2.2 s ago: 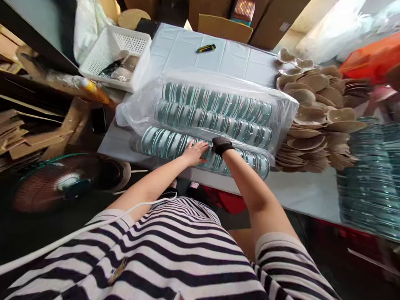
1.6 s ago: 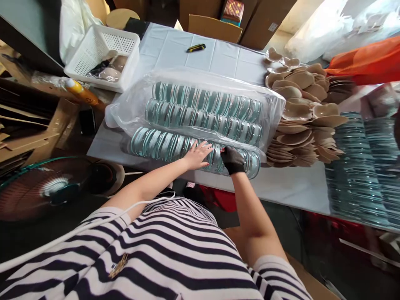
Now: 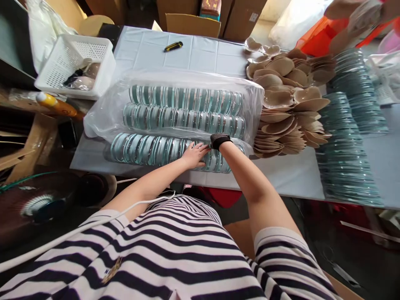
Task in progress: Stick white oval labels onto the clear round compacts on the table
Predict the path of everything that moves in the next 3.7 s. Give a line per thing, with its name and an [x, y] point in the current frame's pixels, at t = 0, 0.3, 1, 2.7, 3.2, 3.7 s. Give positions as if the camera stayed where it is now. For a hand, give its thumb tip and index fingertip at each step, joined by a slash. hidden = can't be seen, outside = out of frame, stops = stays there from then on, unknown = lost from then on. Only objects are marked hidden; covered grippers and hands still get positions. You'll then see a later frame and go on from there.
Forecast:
left hand: [205, 164]/[210, 149] [205, 164]/[210, 150] [210, 165]/[216, 151] [226, 170]/[235, 154] [218, 156]/[224, 143] [34, 115]/[28, 107]
right hand: [211, 146]/[212, 143] [212, 145]/[213, 143] [217, 166]/[216, 165] [236, 167]/[233, 166] unknown

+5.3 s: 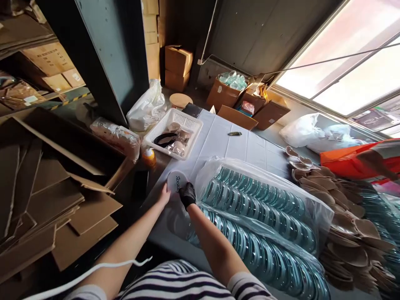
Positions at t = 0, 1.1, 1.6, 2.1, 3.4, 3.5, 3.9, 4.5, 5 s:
stack of white oval labels: [176, 182] [155, 228] [192, 211] [279, 283] [316, 291] [311, 286] [309, 258] [306, 255] [305, 256]
white oval label: hidden hidden hidden hidden hidden hidden outside [305, 287] hidden
right hand: [183, 188]/[187, 181] [161, 234]/[158, 229] [193, 210]/[192, 209] [286, 280]/[277, 275] outside/[314, 280] outside/[317, 281] outside outside/[305, 299] [297, 294]/[292, 291]

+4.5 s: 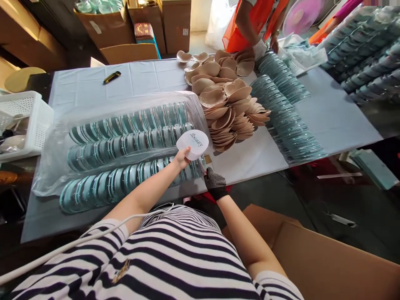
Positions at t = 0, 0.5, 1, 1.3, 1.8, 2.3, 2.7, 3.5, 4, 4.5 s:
stack of white oval labels: [193, 144] [193, 145] [194, 145] [195, 147] [178, 145] [179, 147] [180, 145] [182, 151] [171, 158] [170, 149]
white oval label: hidden hidden hidden [201, 146] [198, 183] [193, 169] hidden hidden hidden hidden
white oval label: hidden hidden hidden hidden hidden hidden hidden hidden [182, 159] [187, 190]
left hand: [191, 147]/[191, 143] [190, 147]/[190, 144] [193, 148]/[192, 144] [197, 150]/[195, 147] [178, 148]/[176, 144] [178, 149]/[176, 145] [178, 150]/[176, 145] [179, 157]/[178, 150] [180, 162]/[178, 159] [168, 152]/[167, 147]
right hand: [205, 172]/[207, 172] [199, 173]/[198, 174] [197, 169]/[199, 173] [209, 151]/[211, 143] [204, 191]/[205, 185] [193, 175]/[196, 174] [190, 176]/[188, 176] [194, 157]/[199, 150] [186, 165]/[190, 156] [191, 196]/[194, 193]

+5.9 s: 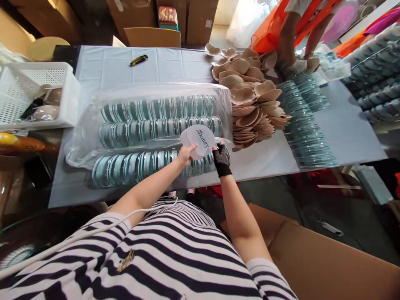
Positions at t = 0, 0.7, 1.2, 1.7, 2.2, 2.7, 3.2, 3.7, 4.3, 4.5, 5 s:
stack of white oval labels: [196, 141] [182, 141] [182, 142] [181, 143] [182, 142] [173, 147] [167, 143] [166, 142] [171, 145] [160, 147] [158, 142]
white oval label: [201, 140] [197, 153] [193, 162] hidden hidden hidden hidden hidden hidden hidden hidden
white oval label: hidden hidden hidden hidden hidden hidden hidden hidden hidden [170, 151] [168, 186]
left hand: [197, 145]/[195, 141] [181, 144]/[180, 140] [181, 144]/[180, 140] [179, 145]/[178, 141] [183, 145]/[182, 142] [178, 152]/[178, 148] [168, 147]/[168, 142] [167, 148]/[167, 138] [169, 150]/[169, 145] [169, 153]/[169, 147] [159, 143]/[158, 139]

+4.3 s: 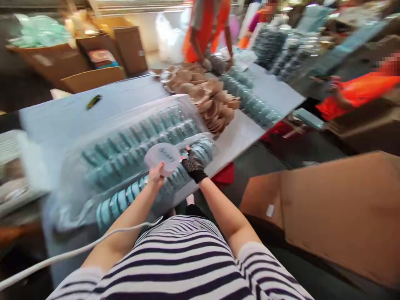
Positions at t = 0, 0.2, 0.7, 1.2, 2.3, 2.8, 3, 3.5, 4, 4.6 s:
stack of white oval labels: [162, 158] [153, 164] [149, 162] [150, 161] [149, 165] [141, 167] [138, 168] [138, 168] [138, 168] [136, 171]
white oval label: hidden [164, 163] [178, 195] [171, 180] hidden hidden hidden hidden hidden hidden
white oval label: hidden hidden hidden hidden [156, 160] [163, 193] [165, 194] [160, 193] hidden hidden
left hand: [163, 163]/[160, 159] [164, 165]/[161, 161] [150, 162]/[148, 160] [150, 162]/[147, 160] [154, 166]/[152, 164] [139, 169]/[138, 166] [136, 170]/[135, 167] [137, 169]/[136, 167] [137, 170]/[137, 168] [134, 172]/[135, 171]
right hand: [181, 160]/[179, 160] [171, 166]/[170, 156] [184, 197]/[183, 192] [174, 186]/[177, 186] [162, 165]/[163, 159] [173, 203]/[173, 198] [169, 200]/[172, 195] [165, 201]/[166, 196] [161, 191]/[164, 190] [153, 198]/[157, 197]

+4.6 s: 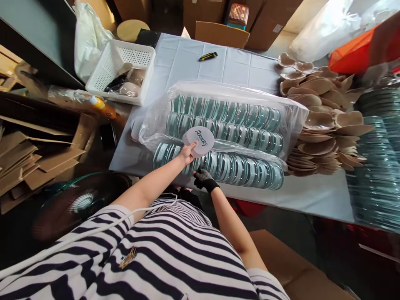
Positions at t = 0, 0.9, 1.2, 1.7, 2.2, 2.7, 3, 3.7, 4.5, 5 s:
stack of white oval labels: [198, 141] [193, 143] [188, 137] [188, 138] [189, 139] [180, 139] [176, 133] [174, 134] [176, 134] [171, 134]
white oval label: hidden [205, 145] [190, 182] [192, 164] hidden hidden hidden hidden hidden hidden
white oval label: hidden hidden hidden hidden hidden [198, 145] [178, 177] [180, 162] hidden hidden
left hand: [198, 141]/[197, 139] [197, 148]/[197, 142] [189, 138]/[187, 134] [188, 138]/[187, 134] [190, 141]/[188, 138] [183, 139]/[184, 136] [175, 134]/[175, 131] [173, 134]/[173, 131] [173, 136]/[172, 134] [173, 139]/[170, 139]
right hand: [192, 171]/[195, 173] [208, 159]/[212, 153] [192, 190]/[196, 183] [191, 172]/[192, 172] [194, 158]/[193, 159] [199, 157]/[203, 153] [178, 185]/[181, 176] [179, 168]/[179, 169] [177, 159]/[174, 165] [185, 145]/[181, 152]

